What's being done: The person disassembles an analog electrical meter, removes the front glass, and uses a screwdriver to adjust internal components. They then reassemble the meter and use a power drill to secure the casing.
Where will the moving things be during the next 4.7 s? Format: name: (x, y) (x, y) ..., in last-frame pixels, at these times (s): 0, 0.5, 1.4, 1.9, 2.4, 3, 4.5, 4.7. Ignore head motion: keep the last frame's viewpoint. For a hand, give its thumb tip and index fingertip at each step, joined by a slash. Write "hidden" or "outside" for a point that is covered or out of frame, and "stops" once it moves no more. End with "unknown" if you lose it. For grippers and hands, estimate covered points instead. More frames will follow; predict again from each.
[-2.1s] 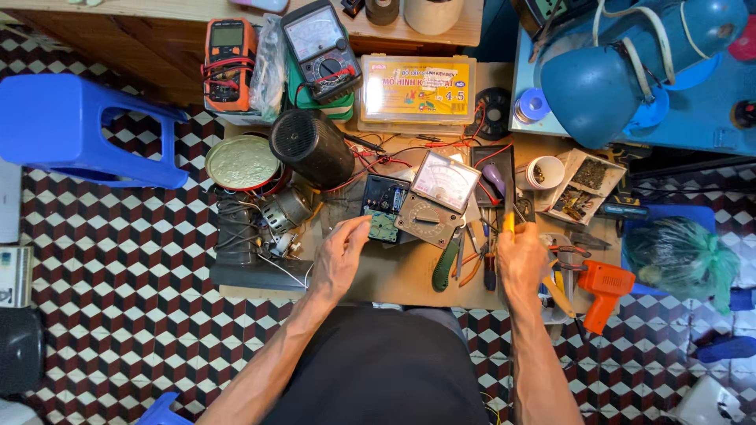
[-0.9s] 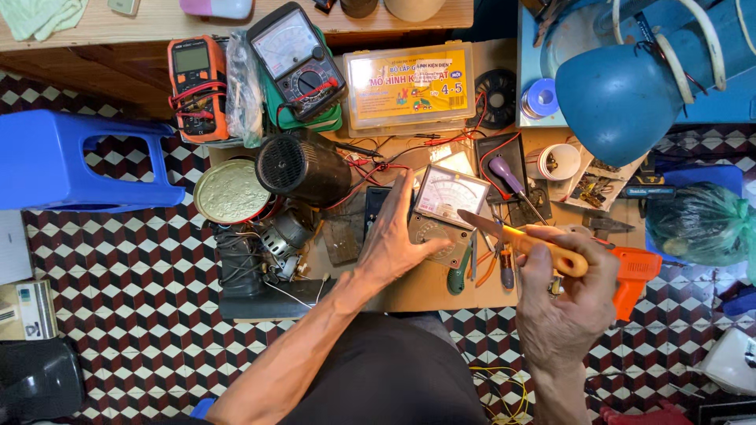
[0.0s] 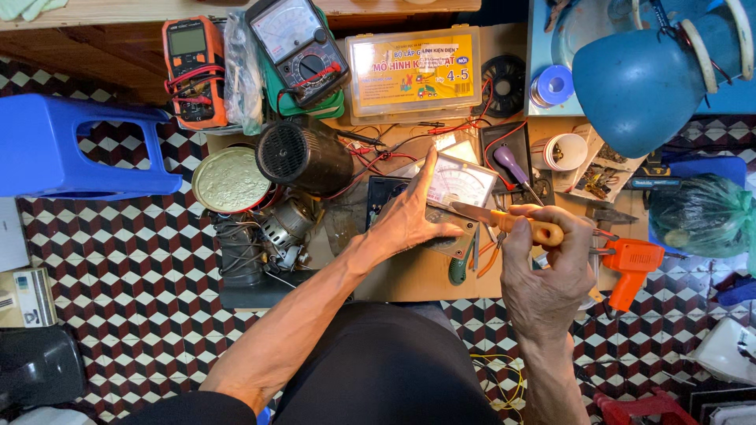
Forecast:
knife with orange-yellow handle: (507, 222) (500, 220) (483, 217) (480, 217) (479, 217) (502, 220) (477, 226) (476, 228)
left hand: (461, 236)/(427, 144) (459, 225)/(427, 145) (455, 216)/(429, 145) stops
right hand: (519, 220)/(537, 215) (502, 218)/(525, 208) (476, 218)/(492, 204) (476, 225)/(487, 209) (477, 225)/(486, 206) (507, 225)/(523, 213) (471, 236)/(475, 216) (470, 240)/(472, 217)

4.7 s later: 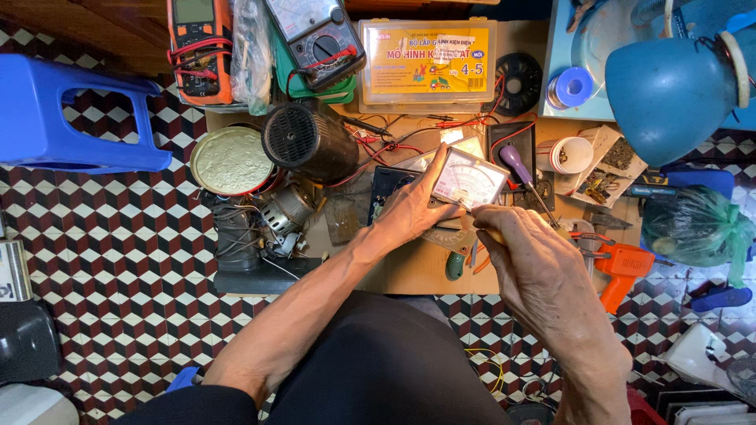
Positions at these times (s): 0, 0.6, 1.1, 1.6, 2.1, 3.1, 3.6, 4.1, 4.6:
knife with orange-yellow handle: (487, 228) (486, 219) (493, 217) (500, 218) (504, 220) (506, 224) (517, 229) (511, 229) (510, 227)
right hand: (480, 239)/(483, 217) (479, 231)/(491, 213) (480, 225)/(505, 208) (487, 225)/(518, 214) (488, 222)/(518, 221) (490, 220)/(520, 220) (517, 225)/(539, 225) (509, 226)/(530, 227) (506, 223)/(528, 224)

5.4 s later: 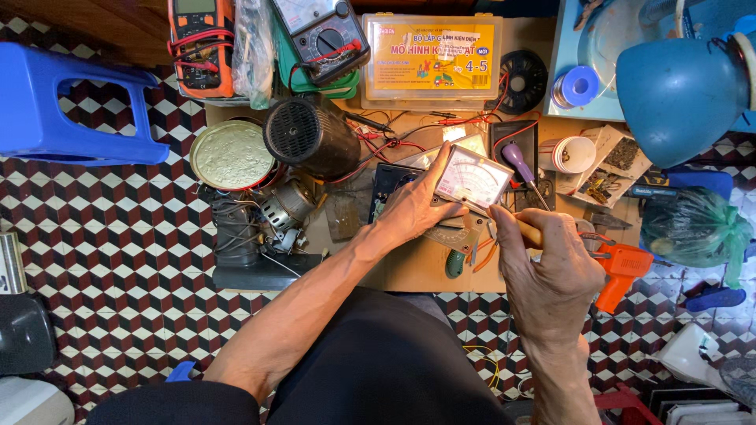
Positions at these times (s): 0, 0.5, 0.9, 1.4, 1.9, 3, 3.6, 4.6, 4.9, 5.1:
knife with orange-yellow handle: (510, 223) (509, 222) (503, 223) (498, 218) (495, 218) (496, 219) (493, 219) (490, 219) (485, 218) (481, 217)
right hand: (495, 215)/(520, 221) (494, 216)/(517, 219) (490, 221)/(515, 215) (495, 225)/(511, 207) (494, 228)/(507, 210) (496, 230)/(509, 212) (494, 231)/(500, 214) (493, 237)/(504, 223) (495, 242)/(494, 221) (501, 250)/(490, 226)

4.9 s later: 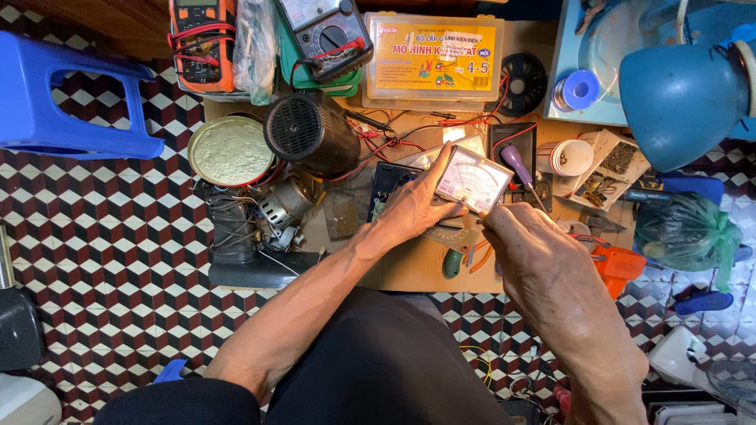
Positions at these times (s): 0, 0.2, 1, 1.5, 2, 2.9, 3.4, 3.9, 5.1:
knife with orange-yellow handle: (483, 220) (480, 218) (491, 217) (501, 216) (504, 220) (505, 218) (504, 220) (541, 232) hidden
analog meter front panel with white dial: (465, 198) (466, 198) (466, 198) (466, 197) (467, 198) (465, 198) (465, 198) (463, 201) (496, 216)
left hand: (463, 212)/(445, 139) (464, 213)/(446, 140) (464, 212)/(446, 139) (465, 213)/(447, 138) (466, 213)/(446, 139) (465, 214)/(447, 140) (465, 214)/(446, 140) (460, 214)/(443, 142) (464, 209)/(467, 173)
right hand: (493, 243)/(492, 222) (498, 251)/(489, 227) (488, 230)/(507, 222) (502, 213)/(515, 212) (499, 231)/(513, 213) (494, 224)/(516, 218) (489, 224)/(521, 220) (544, 240)/(565, 237) (557, 230)/(532, 194)

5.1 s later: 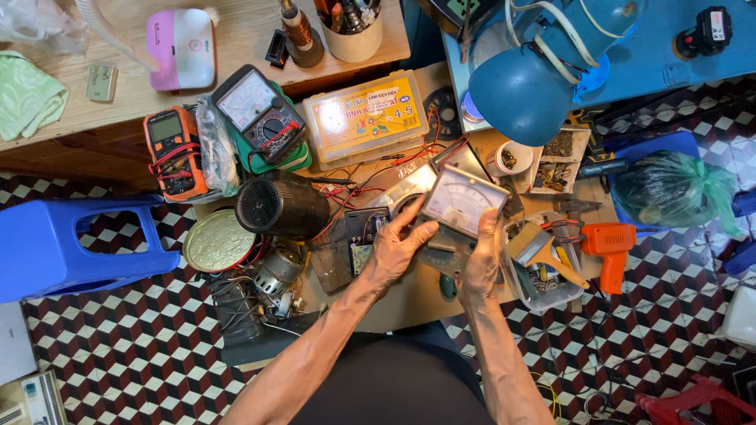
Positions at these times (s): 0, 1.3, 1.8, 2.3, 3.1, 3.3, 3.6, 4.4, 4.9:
knife with orange-yellow handle: hidden (459, 228) (459, 228) (459, 228) (459, 228) (465, 212) (476, 219) (410, 243) (404, 242)
analog meter front panel with white dial: (457, 220) (407, 202) (413, 205) (413, 205) (411, 202) (406, 203) (404, 204) (417, 198) (420, 197)
left hand: (429, 222)/(426, 191) (381, 214)/(367, 203) (380, 232)/(371, 222) (380, 237)/(372, 227) (440, 228)/(371, 185) (431, 233)/(362, 184) (436, 236)/(359, 188) (447, 231)/(371, 183) (450, 229)/(372, 181)
right hand: (515, 215)/(488, 191) (439, 172)/(420, 174) (486, 199)/(468, 197) (477, 195)/(460, 193) (457, 207)/(463, 206) (431, 219)/(447, 210) (461, 220)/(470, 207) (465, 188)/(476, 167) (452, 187)/(467, 167)

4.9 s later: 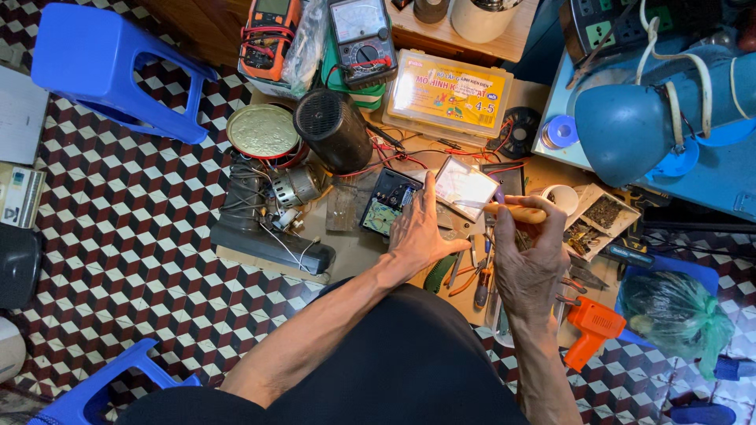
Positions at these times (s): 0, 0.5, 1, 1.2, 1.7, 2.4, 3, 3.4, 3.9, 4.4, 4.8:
knife with orange-yellow handle: (506, 211) (502, 211) (483, 209) (485, 209) (486, 211) (486, 211) (559, 225) (522, 259) (509, 227) (496, 195) (496, 195)
analog meter front panel with white dial: (456, 207) (458, 207) (461, 205) (462, 206) (462, 205) (463, 205) (454, 203) (468, 225) (481, 226) (469, 247) (472, 240)
left hand: (468, 249)/(424, 169) (470, 249)/(426, 169) (470, 248)/(428, 170) (471, 247)/(429, 171) (472, 247)/(429, 169) (472, 248)/(430, 169) (465, 241)/(426, 168) (465, 273)/(445, 185) (490, 274)/(449, 188) (389, 170)/(384, 159) (384, 183)/(389, 171)
right hand: (501, 211)/(525, 200) (497, 212)/(521, 200) (479, 214)/(492, 197) (482, 213)/(498, 195) (482, 214)/(498, 197) (480, 218)/(491, 199) (573, 234)/(592, 223) (532, 255)/(536, 248) (500, 236)/(510, 213) (510, 243)/(520, 219) (485, 248)/(505, 220)

